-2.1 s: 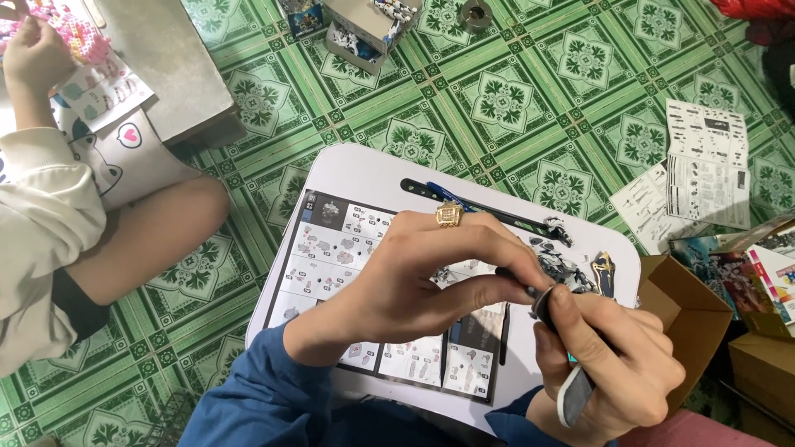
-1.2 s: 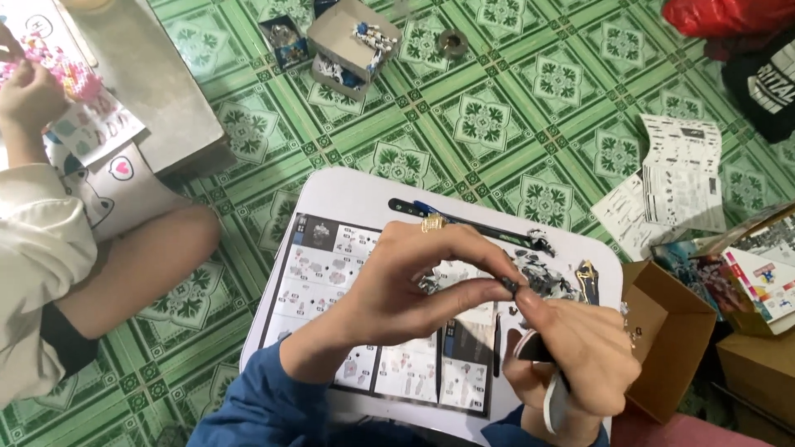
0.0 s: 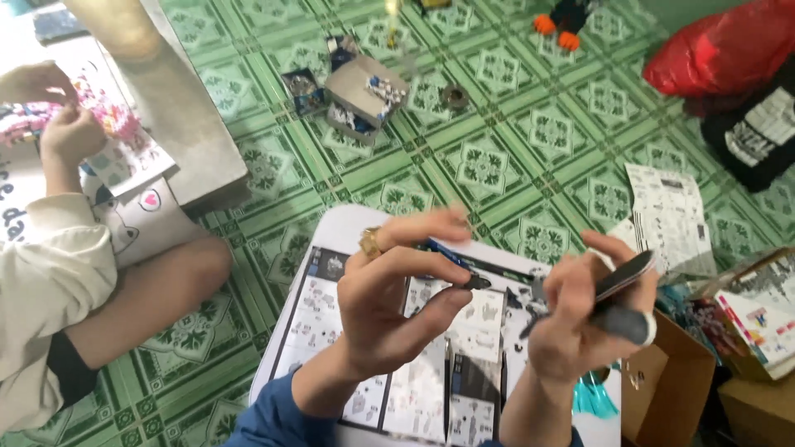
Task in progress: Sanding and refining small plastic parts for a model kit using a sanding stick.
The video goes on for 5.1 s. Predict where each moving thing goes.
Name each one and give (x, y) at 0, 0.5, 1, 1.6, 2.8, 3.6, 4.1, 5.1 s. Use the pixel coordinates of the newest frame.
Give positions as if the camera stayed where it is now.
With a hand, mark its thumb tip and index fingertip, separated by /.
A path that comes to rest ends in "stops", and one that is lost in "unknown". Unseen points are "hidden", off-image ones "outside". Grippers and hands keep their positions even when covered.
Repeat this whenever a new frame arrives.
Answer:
small dark plastic model part: (475, 283) (479, 281) (491, 295) (499, 289) (530, 321) (531, 330) stops
gray and white sponge sanding stick: (616, 323) (621, 337) (650, 344) (612, 358) (626, 356) (629, 369) (626, 352) (624, 343)
long black sanding stick: (599, 288) (608, 308) (625, 307) (570, 321) (628, 378) (620, 390) (622, 372) (619, 361)
left hand: (467, 298)/(461, 279) (470, 299)/(460, 277) (483, 312)/(474, 294) (487, 305)/(476, 284) (510, 325)/(502, 317) (513, 331)/(512, 328) stops
right hand: (582, 265)/(593, 237) (574, 280)/(604, 251) (612, 271)/(619, 269) (582, 321)/(612, 228) (593, 349)/(580, 326) (599, 348)/(587, 326) (599, 339)/(580, 320) (595, 335)/(571, 321)

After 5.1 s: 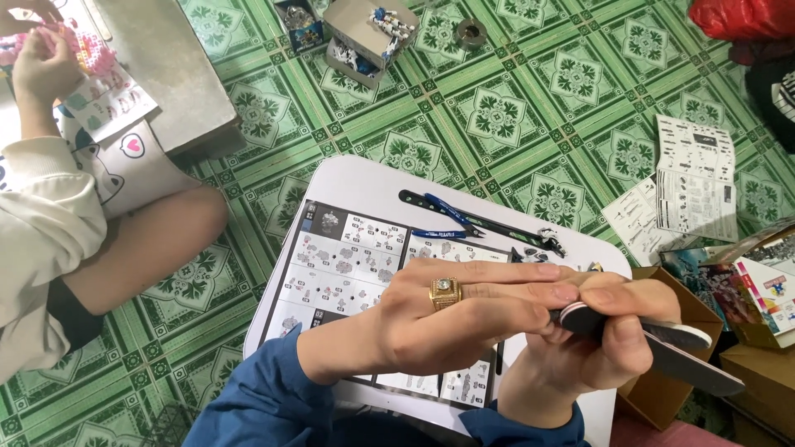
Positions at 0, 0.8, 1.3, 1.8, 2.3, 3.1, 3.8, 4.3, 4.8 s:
small dark plastic model part: (554, 317) (552, 317) (554, 318) (552, 331) (553, 328) (548, 344) stops
gray and white sponge sanding stick: (658, 332) (661, 339) (670, 344) (675, 384) (672, 374) (670, 387) (670, 384) (671, 391) (670, 392)
long black sanding stick: (651, 351) (661, 363) (668, 368) (643, 397) (646, 392) (644, 402) stops
left hand: (531, 307)/(539, 317) (533, 314)/(536, 317) (530, 312)/(535, 319) (525, 329)/(529, 331) (525, 325)/(532, 327) (541, 355)/(535, 348) (544, 356)/(541, 353) (549, 377)/(538, 356) (546, 370)/(535, 353)
right hand: (624, 321)/(597, 303) (615, 325)/(596, 308) (623, 333)/(615, 311) (573, 374)/(598, 327) (578, 362)/(602, 324) (582, 381)/(594, 335) (583, 378)/(600, 332) stops

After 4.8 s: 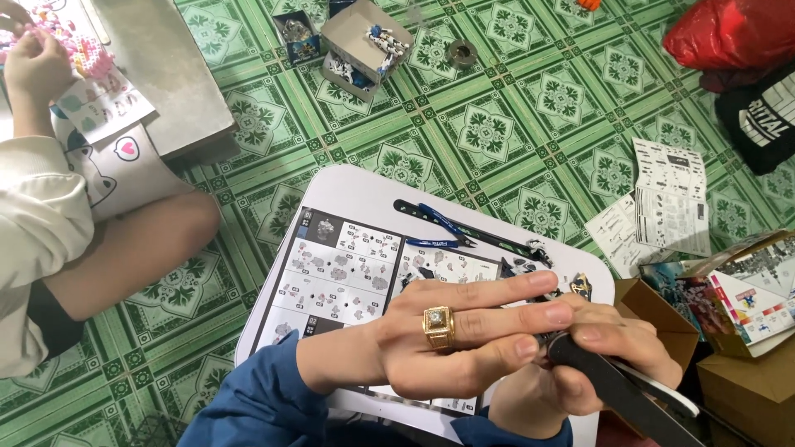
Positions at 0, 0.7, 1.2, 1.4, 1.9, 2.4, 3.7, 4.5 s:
small dark plastic model part: (543, 344) (539, 342) (536, 339) (536, 341) (538, 343) (537, 345) (540, 345) (522, 327)
gray and white sponge sanding stick: (652, 386) (648, 383) (648, 386) (649, 384) (650, 390) (651, 395) (651, 403) hidden
long black sanding stick: (624, 396) (619, 393) (618, 392) (619, 393) (616, 395) (614, 397) (611, 397) (573, 279)
left hand: (542, 364)/(533, 347) (530, 353)/(527, 347) (536, 356)/(528, 344) (523, 342)/(527, 345) (528, 351)/(526, 353) (529, 352)/(525, 352) (551, 367)/(526, 355) (503, 336)/(492, 325)
right hand: (570, 377)/(590, 336) (559, 374)/(579, 331) (557, 378)/(579, 328) (559, 378)/(578, 331) (565, 380)/(589, 338) (564, 384)/(582, 338) (568, 368)/(590, 338) (491, 307)/(506, 293)

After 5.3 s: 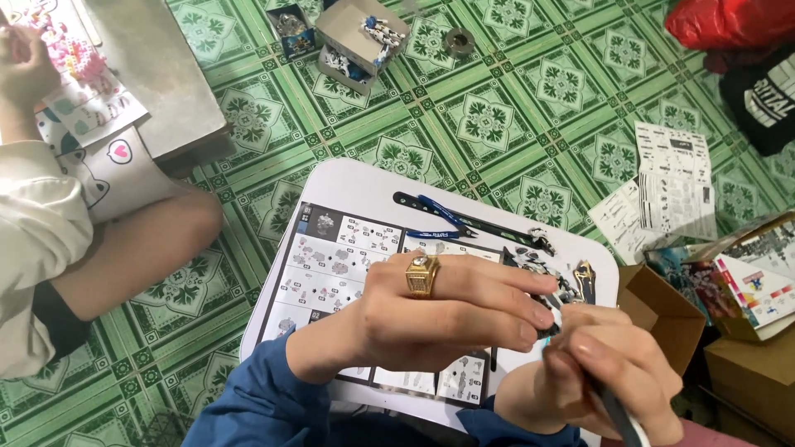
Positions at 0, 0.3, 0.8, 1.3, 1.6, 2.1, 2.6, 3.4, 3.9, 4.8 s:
small dark plastic model part: (547, 328) (554, 335) (535, 321) hidden hidden hidden (529, 321) (449, 336) (441, 339) (450, 348)
gray and white sponge sanding stick: (610, 400) (596, 408) (572, 337) (551, 324) (546, 321) (548, 314) (582, 326) (464, 346) (453, 350) (498, 366)
left hand: (520, 336)/(521, 346) (531, 338)/(535, 346) (520, 327)/(509, 325) (517, 317)/(524, 319) (520, 318)/(523, 313) (525, 312)/(524, 300) (511, 332)/(507, 305) (447, 338)/(451, 324) (437, 342)/(438, 327) (441, 350)/(451, 338)
right hand: (562, 353)/(585, 345) (543, 357)/(567, 355) (563, 349)/(587, 307) (536, 329)/(551, 314) (531, 325)/(550, 312) (532, 319)/(551, 304) (567, 330)/(579, 303) (452, 347)/(455, 331) (442, 350)/(449, 336) (486, 363)/(498, 345)

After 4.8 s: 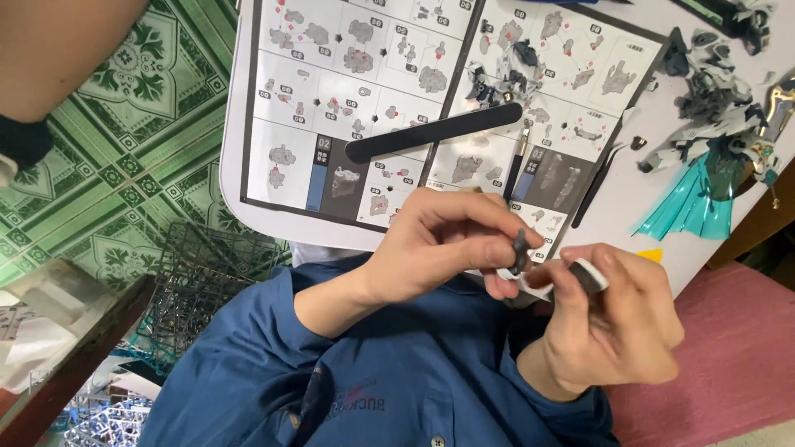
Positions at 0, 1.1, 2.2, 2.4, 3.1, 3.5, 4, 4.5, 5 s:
small dark plastic model part: (517, 253) (506, 277) (515, 244) (514, 250) (510, 273) (523, 284) (518, 278) (508, 287) (547, 286)
gray and white sponge sanding stick: (586, 276) (543, 269) (557, 262) (557, 267) (555, 276) (583, 291) (562, 297) (552, 297) (618, 294)
left hand: (501, 254)/(522, 238) (503, 261)/(521, 249) (508, 234)/(524, 223) (507, 237)/(524, 229) (509, 257)/(530, 250) (513, 278)/(533, 273) (511, 266)/(531, 263) (503, 271)/(524, 264) (529, 285)/(550, 270)
right hand: (564, 263)/(600, 248) (524, 260)/(533, 260) (538, 255)/(529, 240) (543, 258)/(530, 242) (528, 266)/(532, 253) (578, 298)/(594, 280) (531, 286)/(543, 277) (530, 284)/(533, 278) (608, 297)/(611, 247)

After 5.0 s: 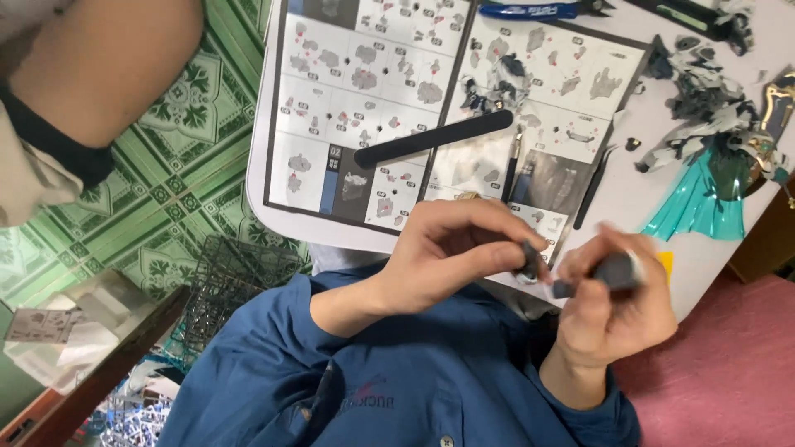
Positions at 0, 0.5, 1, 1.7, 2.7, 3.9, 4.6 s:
small dark plastic model part: (528, 262) (528, 292) (542, 312) (546, 310) (537, 293) (524, 276) (520, 294)
gray and white sponge sanding stick: (610, 273) (603, 340) (621, 345) (618, 348) (606, 281) (606, 299) (585, 331)
left hand: (512, 262)/(530, 246) (514, 298)/(525, 285) (520, 313)/(523, 297) (535, 305)/(543, 295) (520, 280)/(519, 281) (501, 278)/(510, 267) (511, 291)/(502, 274)
right hand: (597, 275)/(604, 229) (527, 304)/(553, 289) (546, 324)/(566, 294) (530, 314)/(548, 291) (558, 296)/(545, 273) (539, 288)/(540, 263) (510, 300)/(525, 274)

